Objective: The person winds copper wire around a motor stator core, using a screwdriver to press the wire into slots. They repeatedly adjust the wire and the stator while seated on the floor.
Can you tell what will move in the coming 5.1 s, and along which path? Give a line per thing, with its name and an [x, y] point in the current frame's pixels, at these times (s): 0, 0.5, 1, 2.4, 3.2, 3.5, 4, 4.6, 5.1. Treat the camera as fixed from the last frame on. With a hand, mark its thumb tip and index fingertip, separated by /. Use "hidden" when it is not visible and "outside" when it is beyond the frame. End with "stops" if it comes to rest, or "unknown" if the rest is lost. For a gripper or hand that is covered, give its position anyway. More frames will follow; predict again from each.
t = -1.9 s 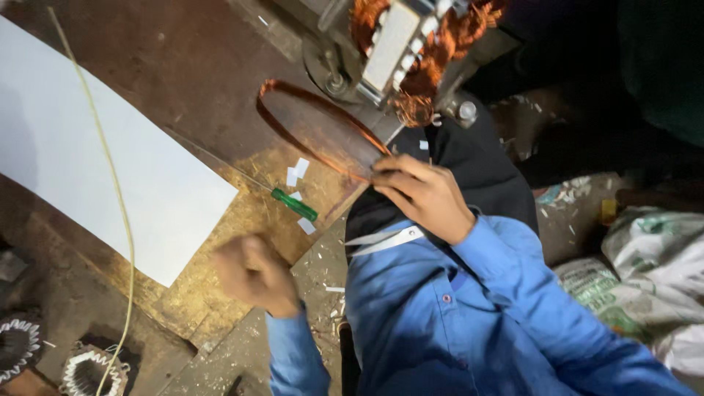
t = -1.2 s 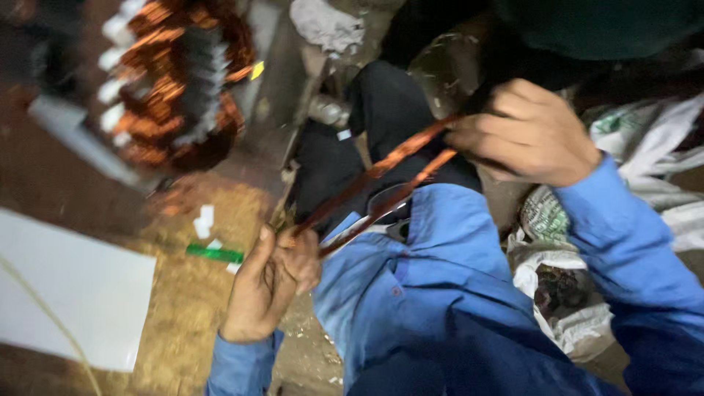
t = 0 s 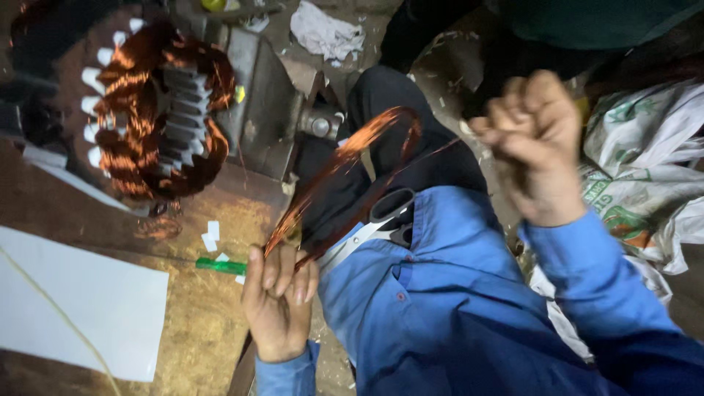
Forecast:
copper wire coil: [347, 181] [375, 198] [365, 201] [239, 135] [263, 140] [257, 149] [313, 126] stops
small white insulation paper piece: [213, 230] [213, 230] [213, 230] [213, 230] [213, 230] [213, 230] [213, 230] [298, 244] [330, 229]
left hand: [249, 245]/[268, 282] [273, 239]/[281, 277] [264, 237]/[286, 272] [98, 88]/[101, 93] [102, 104]/[117, 81] [112, 121]/[104, 90] unknown
right hand: [491, 140]/[529, 124] [563, 164]/[580, 146] [416, 134]/[418, 117] [209, 170]/[205, 154] [273, 130]/[264, 113] [259, 133]/[237, 115] [252, 201]/[239, 200] [308, 246]/[289, 235] [346, 245]/[336, 222]

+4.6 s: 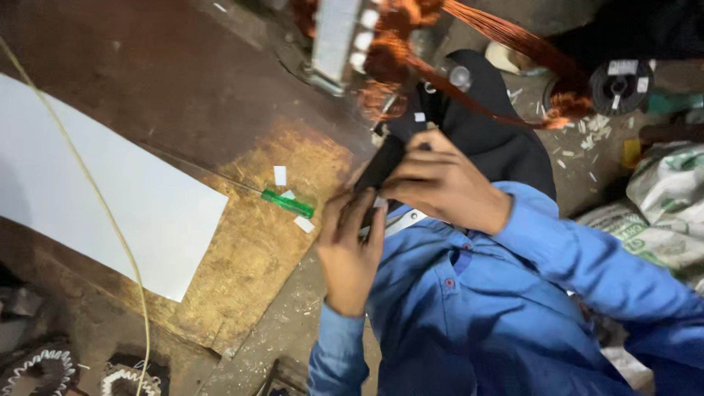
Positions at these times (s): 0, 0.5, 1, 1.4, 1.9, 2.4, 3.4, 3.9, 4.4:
copper wire coil: [495, 64] [495, 64] [495, 64] [495, 64] [495, 64] [495, 64] [424, 78] [409, 44] [409, 44]
motor stator with copper windings: [357, 33] [357, 33] [357, 33] [357, 33] [355, 7] [338, 2] outside outside outside
green-handled screwdriver: [257, 192] [257, 192] [257, 192] [257, 192] [257, 192] [257, 192] [257, 192] [257, 192] [223, 187]
small white insulation paper piece: [378, 201] [431, 192] [452, 229] hidden hidden hidden hidden hidden hidden
small white insulation paper piece: [280, 175] [280, 175] [280, 175] [280, 175] [280, 175] [280, 175] [280, 175] [280, 175] [305, 175]
left hand: [377, 208]/[365, 193] [436, 194]/[431, 189] [450, 231]/[431, 218] outside outside outside outside [229, 94]/[178, 56] [274, 220]/[255, 217]
right hand: [396, 204]/[383, 187] [461, 208]/[461, 182] [475, 224]/[474, 210] [447, 30]/[457, 23] [451, 59]/[456, 41] [436, 34]/[453, 24] [444, 44]/[451, 23] [365, 137]/[371, 102] [334, 215]/[300, 186]

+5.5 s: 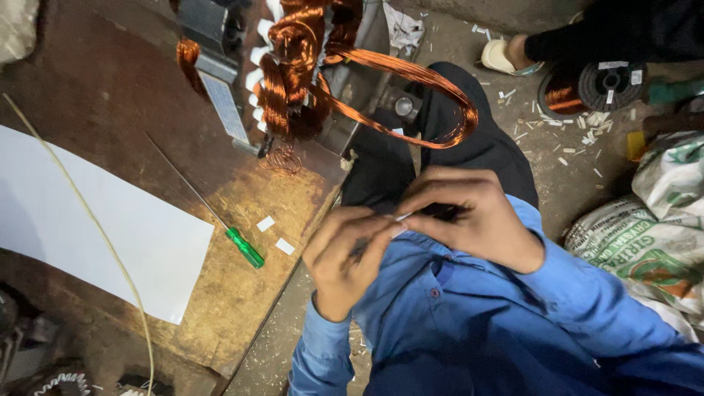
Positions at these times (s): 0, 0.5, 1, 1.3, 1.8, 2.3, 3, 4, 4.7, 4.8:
copper wire coil: [396, 97] [396, 97] [396, 97] [396, 97] [396, 97] [396, 97] [402, 103] [408, 95] [391, 124] [378, 112]
motor stator with copper windings: [264, 61] [278, 52] [285, 44] [282, 48] [281, 66] [267, 55] [255, 65] [274, 44] [294, 47] [294, 47]
small white insulation paper piece: [400, 222] [327, 99] hidden hidden hidden hidden hidden hidden hidden hidden
left hand: [393, 224]/[377, 216] [240, 159]/[175, 33] [244, 141]/[223, 53] [240, 140]/[219, 56] [239, 137]/[246, 72] [257, 1]/outside [280, 20]/outside [232, 66]/[251, 47] [328, 240]/[387, 187] [286, 217]/[345, 176]
right hand: [405, 225]/[405, 210] [339, 98]/[349, 86] [355, 87]/[359, 78] [335, 86]/[344, 72] [334, 90]/[334, 65] [360, 147]/[349, 125] [398, 181]/[396, 160] [433, 220]/[433, 165] [428, 176]/[421, 154] [425, 137]/[426, 123]

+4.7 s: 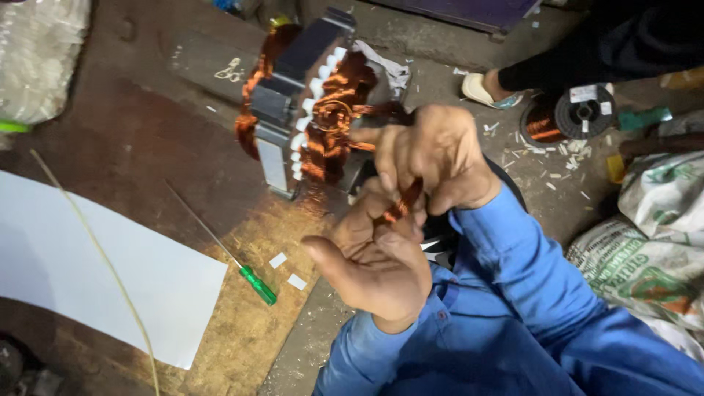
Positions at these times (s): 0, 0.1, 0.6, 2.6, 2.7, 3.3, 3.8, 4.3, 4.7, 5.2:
copper wire coil: [385, 165] [377, 157] [341, 137] [353, 144] [371, 143] [378, 108] [382, 108] [389, 104] [394, 105] [381, 142]
motor stator with copper windings: [306, 108] [306, 108] [264, 117] [285, 124] [285, 118] [304, 55] [328, 46] [345, 41] [326, 70] [309, 96]
left hand: [338, 270]/[386, 217] [297, 251]/[348, 210] [270, 107]/[257, 101] [228, 100]/[215, 92] [231, 99]/[229, 78] [267, 92]/[285, 68] [253, 102]/[285, 75] [298, 81]/[300, 49] [298, 81]/[286, 77] [296, 100]/[280, 96]
right hand: [421, 207]/[413, 189] [414, 175]/[415, 162] [341, 118]/[360, 114] [325, 109]/[385, 61] [323, 171]/[363, 130] [351, 127]/[359, 120] [361, 129]/[366, 123] [360, 129]/[364, 122] [422, 151]/[405, 131] [371, 128]/[359, 112]

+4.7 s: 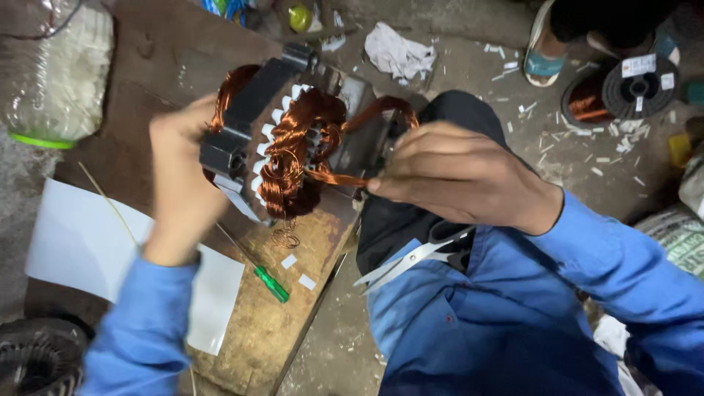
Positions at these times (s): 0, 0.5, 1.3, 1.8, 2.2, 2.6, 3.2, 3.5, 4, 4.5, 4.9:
copper wire coil: [368, 141] [346, 191] [365, 187] [327, 212] [348, 178] [350, 171] [347, 163] [343, 172] [354, 194] [362, 174] [358, 176]
motor stator with copper windings: [269, 137] [274, 142] [273, 158] [269, 154] [290, 146] [276, 141] stops
left hand: [260, 130]/[248, 126] [264, 144]/[249, 140] [306, 193]/[260, 182] [308, 183]/[254, 171] [305, 199]/[246, 173] [198, 215]/[224, 209] [340, 242]/[348, 232] [346, 241]/[333, 226] [360, 250]/[338, 215] [357, 234]/[343, 208] [356, 238]/[358, 228]
right hand: [388, 202]/[365, 187] [326, 187]/[308, 177] [406, 246]/[391, 186] [332, 283]/[308, 272] [349, 182]/[364, 174] [341, 182]/[364, 157] [350, 169]/[367, 153] [349, 185]/[363, 160] [397, 182]/[405, 107] [385, 216]/[383, 201] [381, 252]/[387, 240]

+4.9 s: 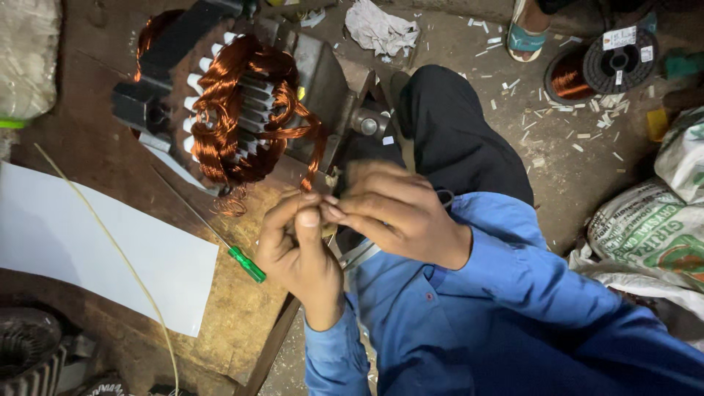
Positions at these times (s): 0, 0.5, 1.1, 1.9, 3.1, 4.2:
copper wire coil: [310, 141] [322, 140] [312, 160] [312, 118] [312, 153] [247, 159]
motor stator with copper windings: [215, 105] [215, 105] [215, 105] [215, 105] [235, 104] [215, 125]
left hand: [310, 206]/[313, 197] [308, 207]/[307, 198] [323, 216]/[296, 207] [153, 75]/[163, 76] [218, 110]/[220, 94] [194, 139]/[169, 129]
right hand: [337, 222]/[342, 209] [386, 338]/[374, 299] [334, 161]/[289, 124] [314, 116]/[330, 40] [343, 140]/[337, 124] [265, 175]/[260, 165]

